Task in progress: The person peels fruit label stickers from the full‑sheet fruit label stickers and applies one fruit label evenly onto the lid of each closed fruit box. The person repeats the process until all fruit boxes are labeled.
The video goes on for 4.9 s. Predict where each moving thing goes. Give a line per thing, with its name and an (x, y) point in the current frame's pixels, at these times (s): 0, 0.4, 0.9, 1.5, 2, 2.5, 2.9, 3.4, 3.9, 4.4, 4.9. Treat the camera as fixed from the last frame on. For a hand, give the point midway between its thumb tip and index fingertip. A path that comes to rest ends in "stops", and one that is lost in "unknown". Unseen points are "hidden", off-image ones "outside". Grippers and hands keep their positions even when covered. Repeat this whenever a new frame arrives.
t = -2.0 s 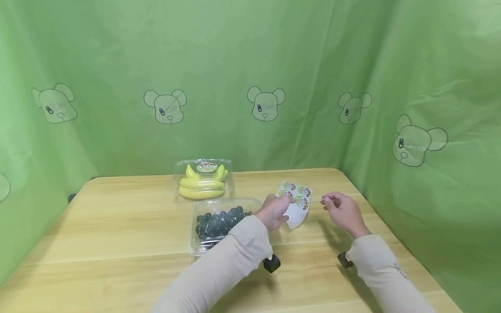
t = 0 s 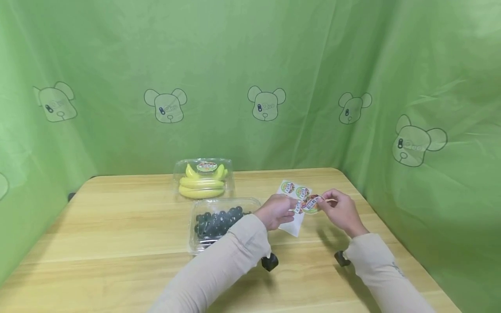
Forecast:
oval fruit label sticker: (312, 204) (308, 202) (302, 202) (295, 202) (283, 201) (270, 202) (263, 204) (251, 206) (243, 208) (237, 210) (234, 211)
left hand: (307, 201) (311, 200) (308, 197) (301, 198) (286, 198) (274, 202) (266, 205) (254, 207) (246, 209) (239, 211) (238, 212)
right hand: (330, 200) (327, 197) (323, 196) (314, 197) (301, 198) (291, 199) (282, 201) (272, 202) (264, 204) (256, 205) (256, 207)

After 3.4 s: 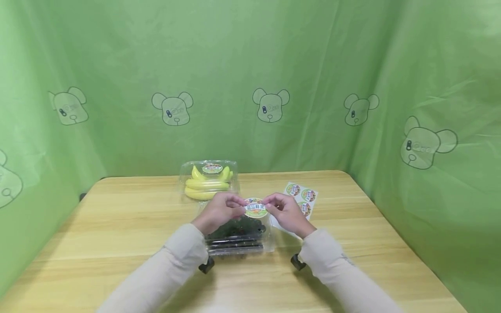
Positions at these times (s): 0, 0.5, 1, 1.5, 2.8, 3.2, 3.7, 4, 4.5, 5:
oval fruit label sticker: (255, 208) (247, 210) (241, 211) (238, 212) stops
left hand: (258, 208) (250, 211) (243, 212) stops
right hand: (276, 204) (268, 206) (260, 207) (260, 209) (258, 210) (258, 209) (256, 212) stops

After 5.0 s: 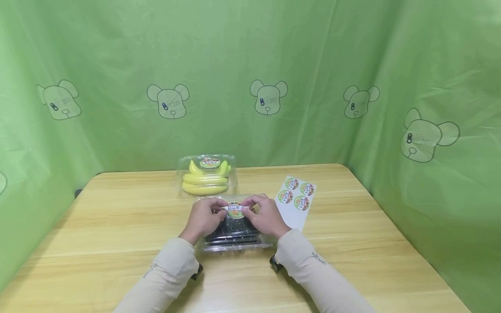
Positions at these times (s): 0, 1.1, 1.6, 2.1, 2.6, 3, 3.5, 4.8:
left hand: (240, 209) (240, 208) (240, 209) (240, 209) (240, 209) (240, 209) (242, 209) (235, 198)
right hand: (254, 207) (255, 207) (254, 208) (254, 208) (254, 208) (254, 208) (255, 207) (264, 192)

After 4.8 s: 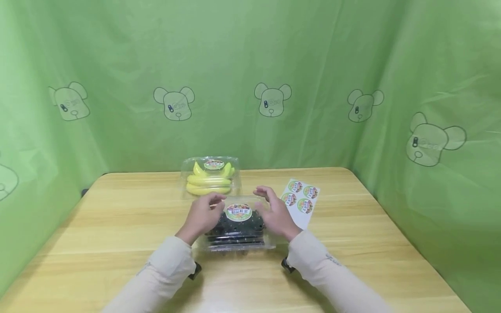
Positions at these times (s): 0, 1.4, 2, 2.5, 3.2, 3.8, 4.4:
oval fruit label sticker: (239, 212) (239, 212) (239, 212) (240, 212) (244, 205) (251, 196) (257, 188)
clear plastic box of dark grapes: (235, 225) (235, 224) (235, 225) (236, 224) (239, 217) (245, 209) (252, 201)
left hand: (238, 199) (209, 206) unknown
right hand: (268, 194) (282, 205) (281, 206) (283, 205) (288, 199) (294, 191) (299, 183)

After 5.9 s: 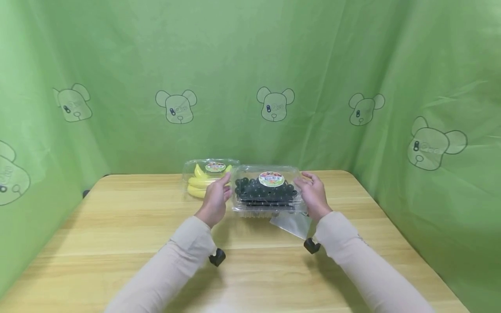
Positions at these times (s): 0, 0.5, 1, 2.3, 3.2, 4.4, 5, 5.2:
oval fruit label sticker: (272, 179) (274, 177) (277, 177) (278, 173) stops
clear plastic box of dark grapes: (266, 191) (268, 189) (271, 189) (273, 184) stops
left hand: (242, 174) (247, 176) (249, 176) (259, 176) (259, 177) (260, 173) (261, 175) (256, 175)

